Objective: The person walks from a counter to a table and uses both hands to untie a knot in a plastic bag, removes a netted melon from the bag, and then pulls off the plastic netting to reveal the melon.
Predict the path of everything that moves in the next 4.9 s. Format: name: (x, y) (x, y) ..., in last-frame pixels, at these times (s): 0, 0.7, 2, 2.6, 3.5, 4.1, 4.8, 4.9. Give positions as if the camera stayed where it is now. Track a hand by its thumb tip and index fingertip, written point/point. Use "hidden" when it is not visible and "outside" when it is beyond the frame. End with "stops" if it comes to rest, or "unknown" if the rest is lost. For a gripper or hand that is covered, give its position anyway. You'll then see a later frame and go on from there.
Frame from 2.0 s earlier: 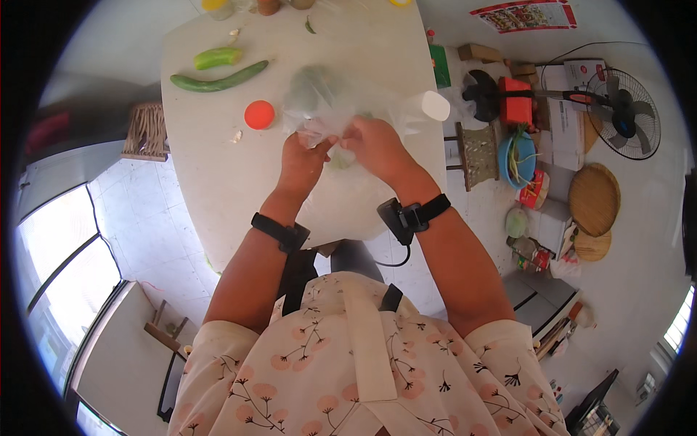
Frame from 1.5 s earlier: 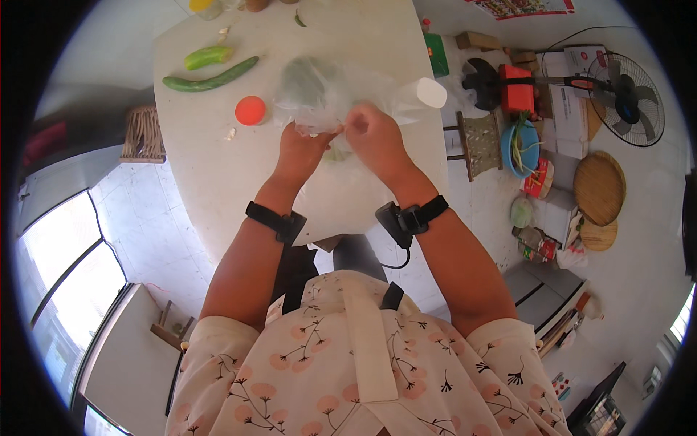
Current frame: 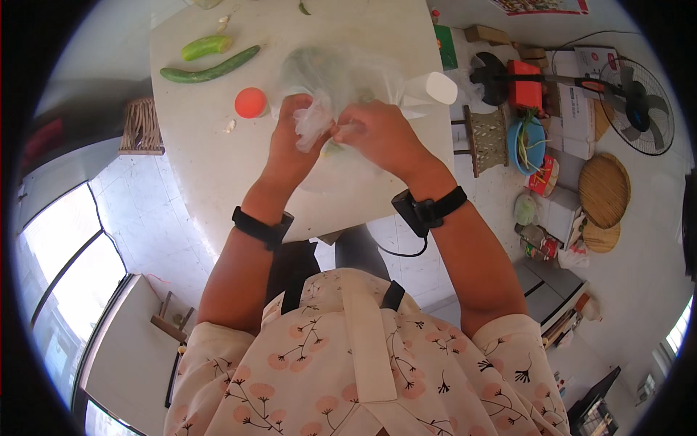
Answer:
clear plastic bag: (332, 104) (333, 99) (339, 106) (337, 105) (338, 110) stops
left hand: (332, 126)/(317, 101) (332, 125)/(332, 114) (323, 130)/(328, 126) (324, 127)/(331, 105) (329, 132)/(326, 125) (333, 138)/(333, 131) (326, 130)/(328, 124) (327, 126)/(328, 123)
right hand: (347, 126)/(353, 125) (346, 120)/(349, 115) (333, 132)/(345, 130) (341, 125)/(345, 119) (347, 133)/(349, 130) (349, 141)/(354, 138) (338, 163)/(344, 160) (336, 165)/(344, 161)

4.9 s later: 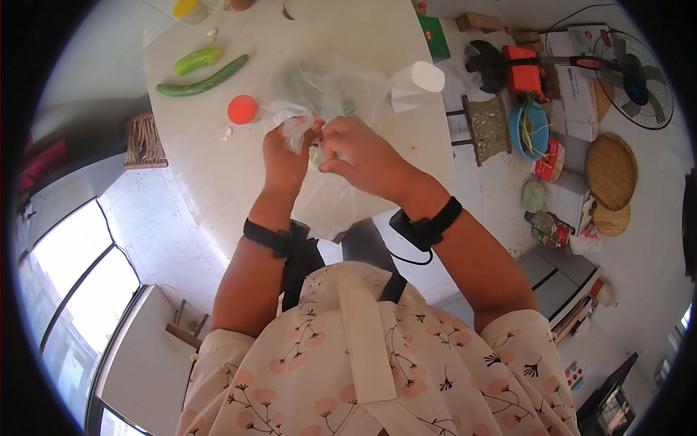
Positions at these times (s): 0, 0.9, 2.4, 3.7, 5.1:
clear plastic bag: (323, 111) (325, 111) (323, 114) (323, 121) (321, 133)
left hand: (314, 125)/(315, 122) (306, 127)/(315, 119) (309, 124)/(315, 124) (306, 123)/(309, 126) (297, 125)/(302, 126)

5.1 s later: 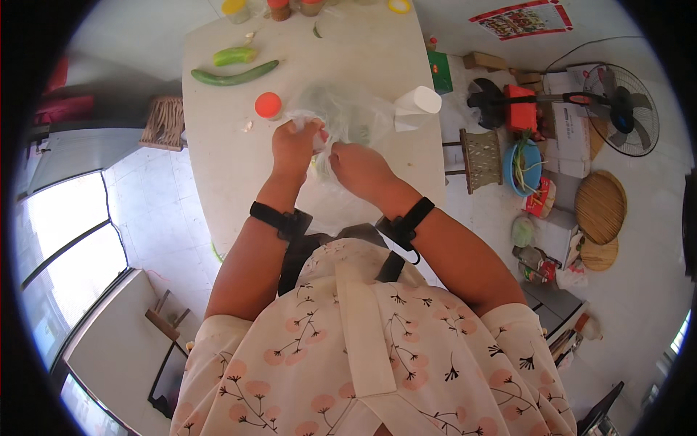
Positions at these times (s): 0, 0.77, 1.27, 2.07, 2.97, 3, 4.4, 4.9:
clear plastic bag: (335, 133) (344, 145) (359, 140) (354, 132) (372, 155) (372, 155) (363, 148) (360, 139)
left hand: (317, 122)/(320, 125) (314, 123)/(317, 128) (331, 118)/(336, 120) (365, 151)/(359, 146) (372, 132)/(367, 132) (373, 133)/(368, 134) (365, 103)/(362, 102) (368, 120)/(364, 109)
right hand: (330, 164)/(336, 161) (367, 174)/(366, 174) (402, 180)/(404, 171) (373, 155)/(378, 154) (375, 175)/(382, 167) (375, 174)/(381, 166) (387, 185)/(386, 178) (357, 155)/(354, 153)

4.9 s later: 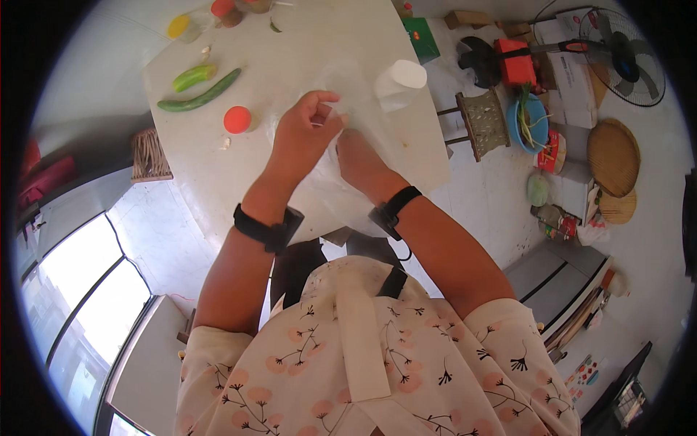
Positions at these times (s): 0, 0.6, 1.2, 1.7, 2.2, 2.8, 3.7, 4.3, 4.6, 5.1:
clear plastic bag: (338, 136) (319, 138) (328, 142) (333, 149) (335, 155) (334, 176) (314, 186) (281, 269) stops
green melon: (346, 141) (341, 136) (343, 137) (351, 141) (344, 143) (334, 156) (356, 176) (364, 188) (256, 210) (188, 221)
yellow plastic netting: hidden hidden hidden hidden hidden hidden (332, 182) (332, 159) (218, 203) (168, 224)
left hand: (337, 117)/(332, 104) (309, 179)/(286, 164) (318, 182)/(306, 166) (330, 186)/(299, 182) (319, 188)/(328, 181) (318, 184)/(331, 178) (285, 162)/(294, 157) (243, 175)/(241, 145) (211, 317)/(198, 146) (143, 239)/(182, 182)
right hand: (340, 152)/(338, 149) (330, 151)/(338, 134) (321, 164)/(331, 133) (339, 165)/(342, 141) (332, 165)/(334, 145) (329, 176)/(331, 158) (360, 205)/(377, 140) (440, 166)/(406, 104) (290, 208)/(314, 100) (211, 235)/(206, 144)

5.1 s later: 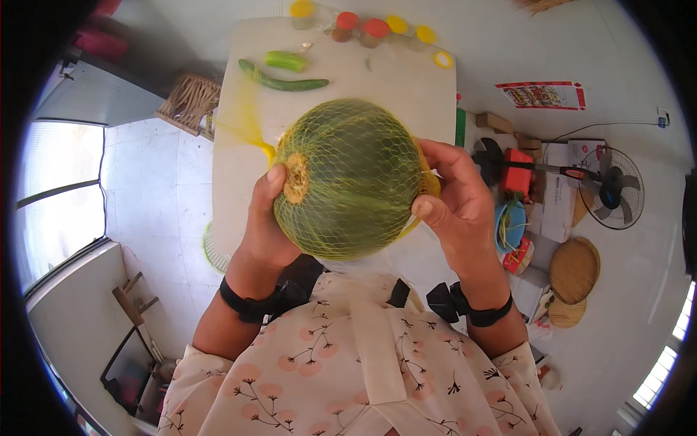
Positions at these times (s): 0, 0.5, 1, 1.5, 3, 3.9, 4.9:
clear plastic bag: (365, 262) (365, 262) (365, 262) (355, 195) (363, 99) (406, 117) (406, 117)
green melon: (348, 179) (328, 177) (317, 171) (276, 198) (278, 220) (412, 260) (508, 375)
yellow plastic netting: (321, 169) (304, 171) (292, 164) (259, 192) (257, 213) (352, 303) (452, 404)
left hand: (272, 164)/(325, 145) (254, 160)/(307, 146) (262, 168)/(300, 147) (234, 201)/(259, 183) (239, 221)/(260, 201) (384, 305)/(355, 176) (443, 392)/(514, 390)
right hand: (409, 199)/(414, 142) (412, 161)/(411, 154) (392, 166)/(397, 144) (344, 210)/(367, 163) (365, 82)/(381, 52) (424, 306)/(476, 160) (545, 381)/(592, 301)

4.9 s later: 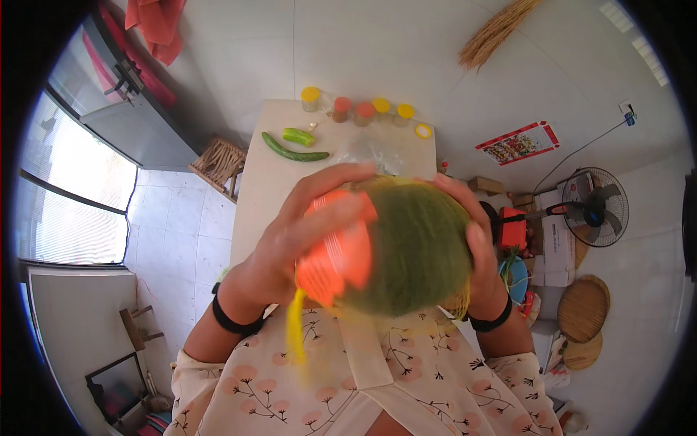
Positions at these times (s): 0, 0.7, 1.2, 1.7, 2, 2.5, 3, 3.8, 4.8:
green melon: (392, 246) (349, 230) (338, 243) (345, 266) (356, 274) (363, 284) (375, 286) (392, 283) (393, 282)
yellow plastic netting: (354, 267) (319, 221) (309, 230) (317, 243) (335, 246) (353, 250) (353, 249) (371, 245) (377, 241)
left hand: (364, 291)/(362, 209) (311, 208)/(331, 178) (310, 214)/(333, 188) (351, 248)/(357, 218) (360, 263)/(365, 227) (371, 277)/(379, 242) (373, 303)/(380, 254) (389, 308)/(402, 259) (395, 297)/(398, 260)
right hand: (456, 282)/(446, 193) (404, 182)/(400, 177) (383, 190)/(390, 180) (345, 257)/(329, 228) (350, 238)/(349, 225) (355, 249)/(350, 236) (357, 243)/(358, 235) (359, 231)/(369, 227) (383, 228)/(389, 208)

